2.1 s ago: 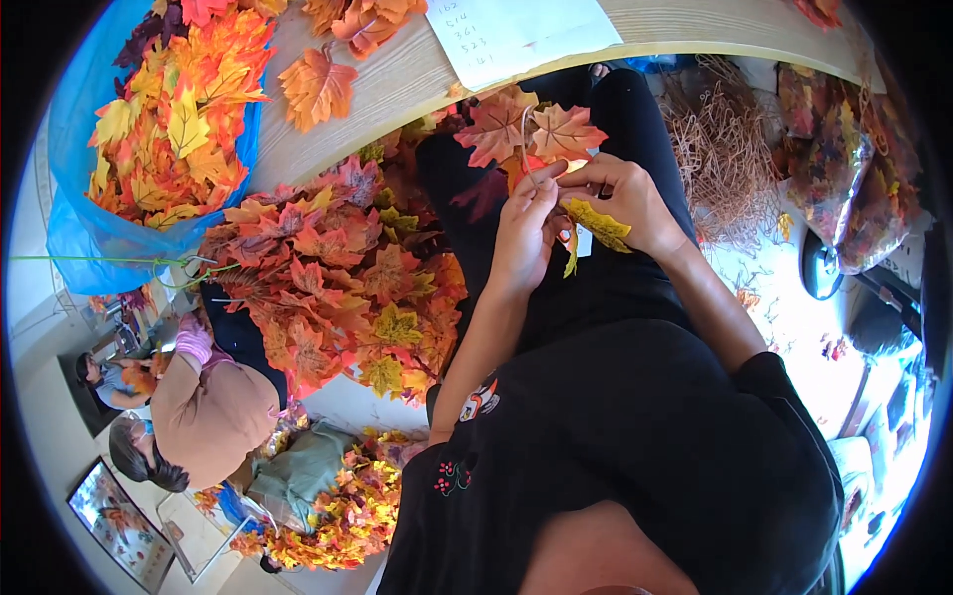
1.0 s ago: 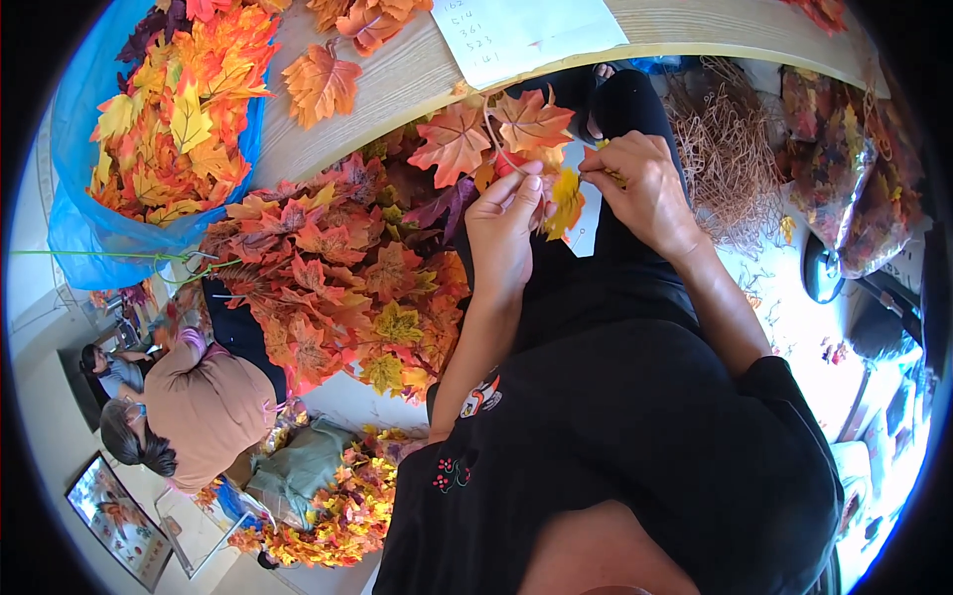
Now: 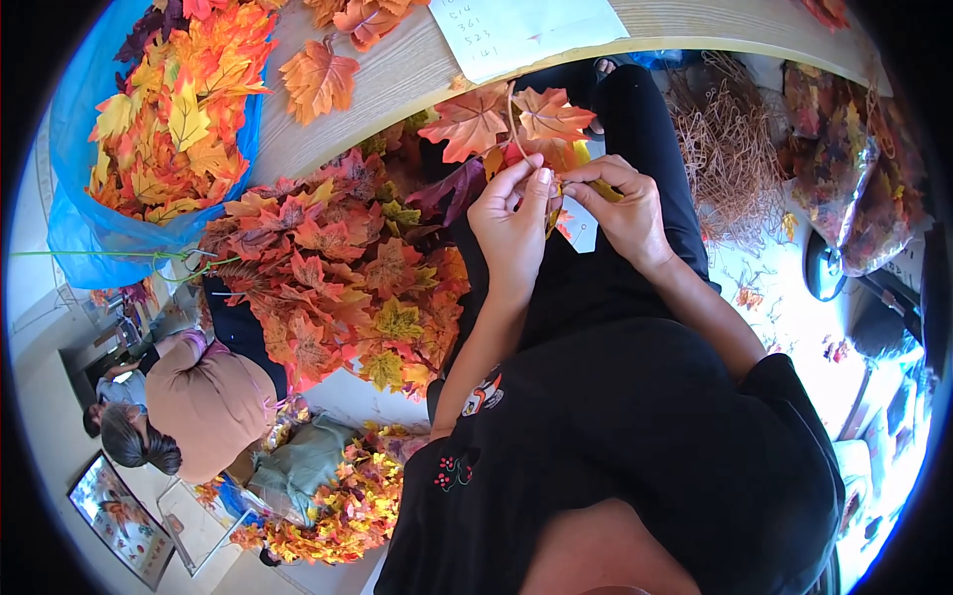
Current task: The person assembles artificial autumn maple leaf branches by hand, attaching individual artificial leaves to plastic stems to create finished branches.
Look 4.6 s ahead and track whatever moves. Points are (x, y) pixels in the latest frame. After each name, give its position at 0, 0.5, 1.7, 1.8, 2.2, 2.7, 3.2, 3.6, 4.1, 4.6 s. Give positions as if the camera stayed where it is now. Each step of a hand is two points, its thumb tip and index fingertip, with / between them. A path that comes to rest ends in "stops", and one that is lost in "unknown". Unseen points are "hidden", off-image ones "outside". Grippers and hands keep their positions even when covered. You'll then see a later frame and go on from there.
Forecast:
artificial maple leaf branch: (515, 149) (519, 148) (543, 146) (544, 147) (533, 153) (545, 145) (556, 143) (545, 129) (569, 144) (543, 157)
yellow-green maple leaf: (602, 186) (599, 187) (596, 196) (596, 196) (600, 188) (595, 195) (607, 149) (604, 127) (610, 92) (544, 101)
left hand: (541, 173)/(538, 157) (544, 173)/(540, 159) (558, 177)/(554, 163) (559, 175)/(558, 163) (547, 173)/(550, 163) (560, 183)/(557, 173) (570, 200)/(580, 197) (558, 175)/(580, 159) (537, 189)/(552, 173) (521, 187)/(536, 176)
right hand: (570, 189)/(572, 181) (567, 190)/(569, 182) (571, 188)/(577, 187) (573, 187)/(578, 188) (575, 189)/(577, 181) (575, 194)/(581, 191) (591, 146)/(599, 141) (586, 122)/(592, 116) (638, 62)/(642, 49) unknown

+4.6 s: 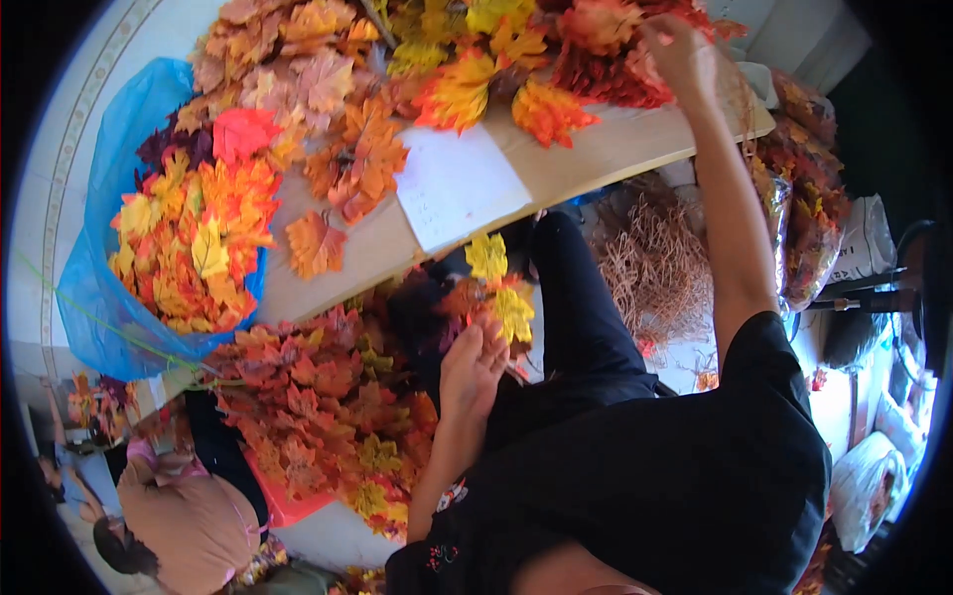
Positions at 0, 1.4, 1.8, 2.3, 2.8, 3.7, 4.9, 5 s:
artificial maple leaf branch: (488, 300) (466, 292) (478, 287) (461, 293) (469, 282) (449, 293) (474, 294) (473, 295)
pink-red veined maple leaf: (602, 22) (483, 369) (494, 363) (478, 300) (484, 269) (447, 277) (465, 273) (464, 274)
bright red maple leaf: (244, 134) (244, 134) (244, 134) (244, 134) (244, 134) (349, 184) (527, 349) (526, 349)
left hand: (473, 326)/(485, 316) (482, 322)/(487, 320) (489, 322)/(497, 316) (491, 327)/(494, 328) (476, 307)/(489, 302) (437, 308)/(442, 305) (461, 309)/(467, 297) (463, 310)/(468, 298)
right hand: (642, 24)/(652, 21) (494, 323)/(495, 329) (502, 325)/(503, 326) (491, 308)/(494, 305) (231, 95)/(238, 83) (294, 145)/(302, 133) (491, 321)/(484, 316) (491, 319)/(484, 314)

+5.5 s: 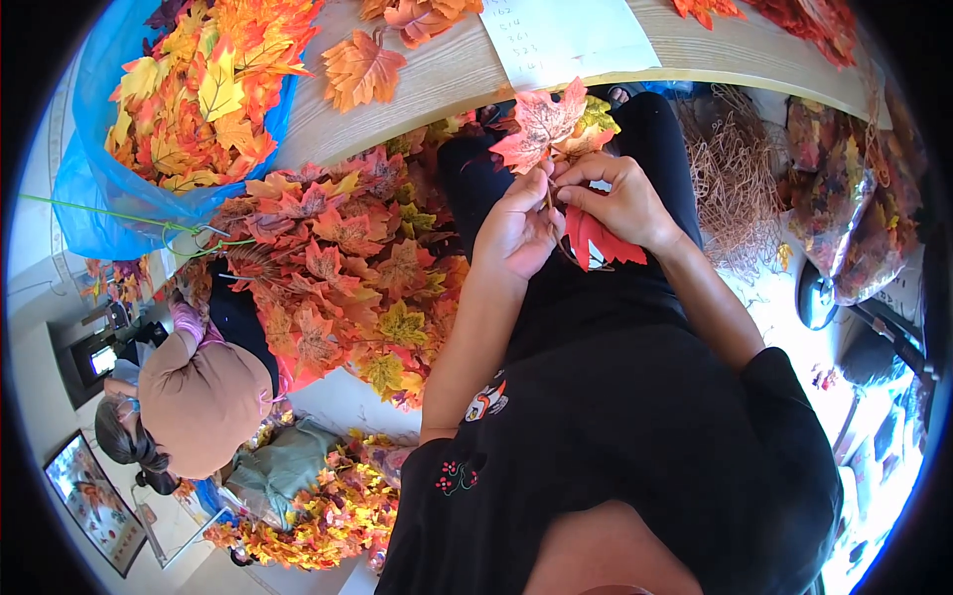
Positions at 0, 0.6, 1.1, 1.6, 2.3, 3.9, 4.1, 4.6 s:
artificial maple leaf branch: (551, 156) (565, 171) (566, 159) (541, 159) (544, 162) (534, 153) (538, 151) (575, 149)
pink-red veined maple leaf: (542, 126) (565, 159) (550, 127) hidden hidden hidden hidden hidden
bright red maple leaf: (600, 238) (606, 251) (604, 220) (584, 189) (599, 194) (567, 157) (569, 159) (587, 155)
pale peach maple leaf: hidden hidden hidden hidden outside (583, 226) (586, 228) (661, 128)
left hand: (538, 171)/(548, 161) (552, 197)/(559, 190) (557, 201)/(559, 201) (539, 196)/(552, 198) (548, 201)/(563, 190) (571, 182)/(572, 179) (576, 186)/(578, 183) (592, 216)/(602, 212)
right hand: (567, 192)/(561, 185) (566, 211)/(558, 209) (572, 171)/(571, 166) outside outside (585, 195)/(583, 188) (584, 193)/(585, 187) (619, 150)/(617, 142)

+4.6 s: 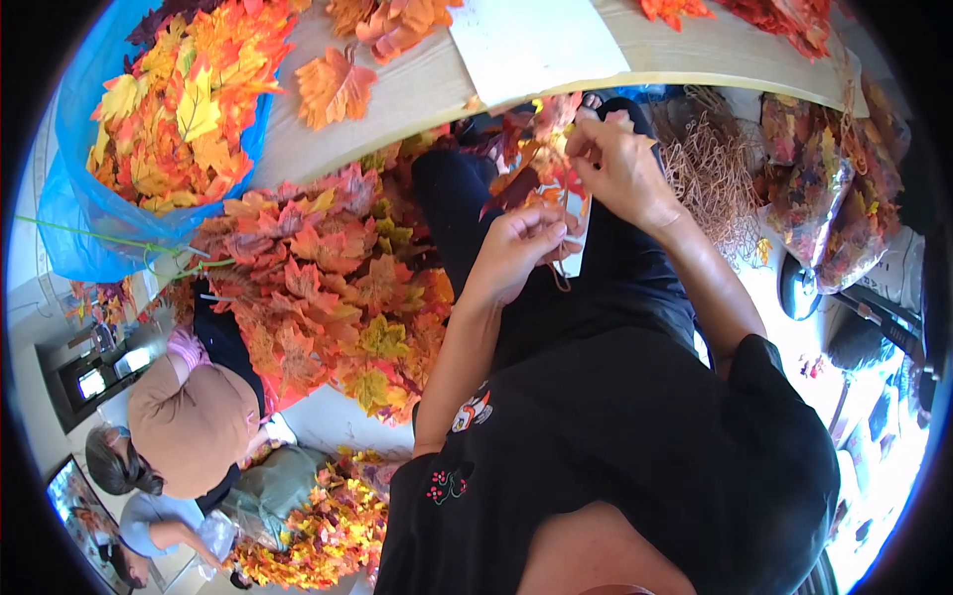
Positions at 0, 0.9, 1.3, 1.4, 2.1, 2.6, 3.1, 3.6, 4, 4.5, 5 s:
artificial maple leaf branch: (542, 161) (538, 171) (536, 159) (532, 162) (539, 167) (540, 164) (544, 165) (557, 159) (550, 181) (539, 185) (528, 179)
bright red maple leaf: (555, 166) (585, 157) (593, 148) (588, 148) (594, 155) (602, 155) (601, 142) (586, 154) (573, 164) (562, 169) (549, 155)
pale peach maple leaf: (625, 134) (556, 175) (557, 163) (548, 165) (551, 164) (562, 167) (561, 149) hidden hidden hidden hidden
orange-brown maple leaf: hidden hidden outside (677, 68) (553, 243) (557, 253) (562, 223) hidden hidden hidden hidden
yellow maple leaf with orange-red tips: hidden hidden hidden hidden hidden hidden hidden hidden outside outside (551, 233)
left hand: (561, 225)/(571, 221) (519, 197)/(534, 188) (541, 201)/(546, 179) (540, 200)/(547, 182) (534, 190)/(539, 192) (547, 204)/(549, 204) (553, 212)/(551, 207) (568, 183)/(576, 170) (515, 179)/(525, 168) (501, 195)/(511, 187) (489, 181)/(500, 174)
right hand: (585, 159)/(582, 152) outside outside (737, 60)/(726, 47) (567, 213)/(564, 207) (561, 215)/(561, 219) (564, 193)/(567, 186) (587, 148)/(585, 141) outside outside (574, 212)/(574, 208)

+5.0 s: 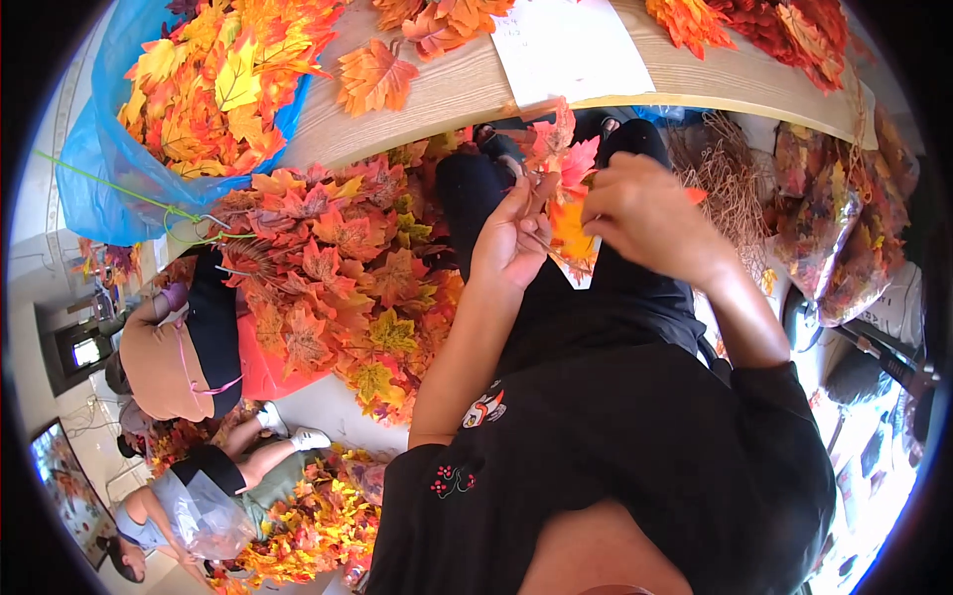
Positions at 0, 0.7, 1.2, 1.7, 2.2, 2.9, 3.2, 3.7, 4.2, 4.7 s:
artificial maple leaf branch: (557, 181) (570, 186) (569, 185) (584, 162) (578, 172) (545, 195) (543, 193) (543, 187) (546, 180) (553, 184)
bright red maple leaf: (579, 161) (598, 162) (603, 158) hidden hidden hidden hidden hidden hidden hidden
yellow maple leaf with orange-red tips: (578, 232) (584, 249) (585, 248) (618, 171) (596, 167) (568, 164) (569, 165) (541, 145) (554, 133) (582, 143)
orange maple leaf: hidden hidden hidden hidden hidden outside outside (462, 1) (572, 220) (532, 171)
left hand: (519, 179)/(531, 174) (538, 186)/(552, 183) (549, 194)/(564, 190) (566, 209)/(550, 187) (552, 206)/(547, 198) (535, 214)/(540, 216) (536, 216)/(540, 219) (524, 202)/(528, 198) (521, 190)/(532, 188) (531, 193)/(542, 191)
right hand: (601, 215)/(601, 211) (572, 214)/(568, 209) (566, 215)/(564, 216) (588, 154)/(583, 157) (588, 155)/(590, 155) outside outside outside (573, 212)/(574, 208) (564, 215)/(560, 207)

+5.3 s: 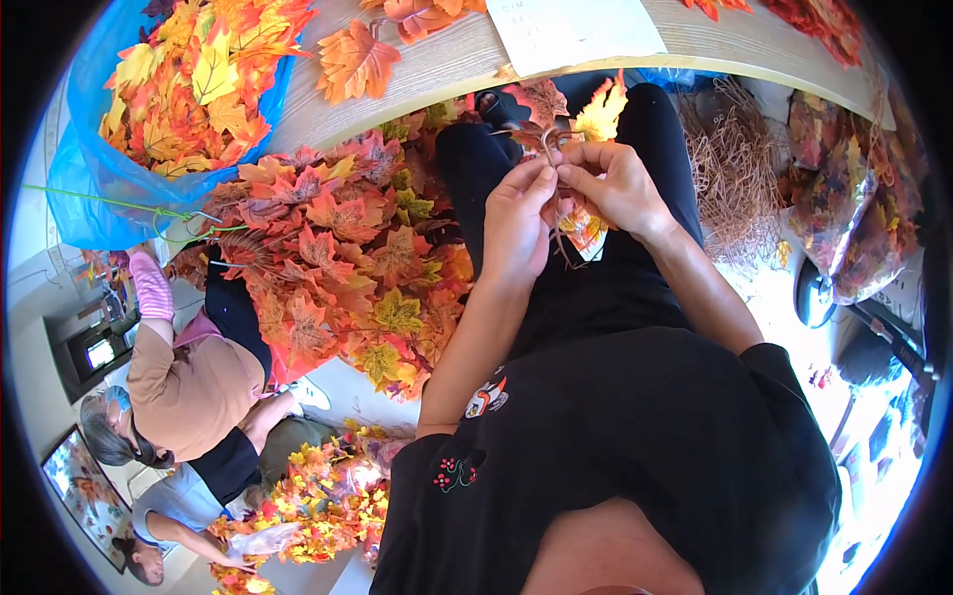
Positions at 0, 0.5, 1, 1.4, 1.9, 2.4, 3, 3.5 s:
artificial maple leaf branch: (563, 155) (570, 154) (570, 156) (562, 148) (543, 153) (533, 153) (510, 152) (562, 146)
yellow maple leaf with orange-red tips: (600, 112) (620, 90) (631, 100) (620, 99) (563, 108) (551, 110) (551, 147) (597, 136)
orange maple leaf: (539, 140) (539, 157) (536, 151) (527, 150) (523, 173) (515, 176) (470, 158) (507, 136)
red-orange maple leaf: hidden hidden hidden hidden hidden outside outside (579, 223)
left hand: (550, 168)/(559, 156) (541, 205)/(563, 200) (534, 210)/(561, 196) (534, 202)/(554, 195) (558, 178)/(573, 165) (551, 183)/(569, 172) (519, 171)/(527, 176) (552, 161)/(557, 163)
right hand: (562, 173)/(560, 177) (572, 130)/(567, 133) (574, 134)/(569, 135) (569, 138)/(564, 139) outside unknown

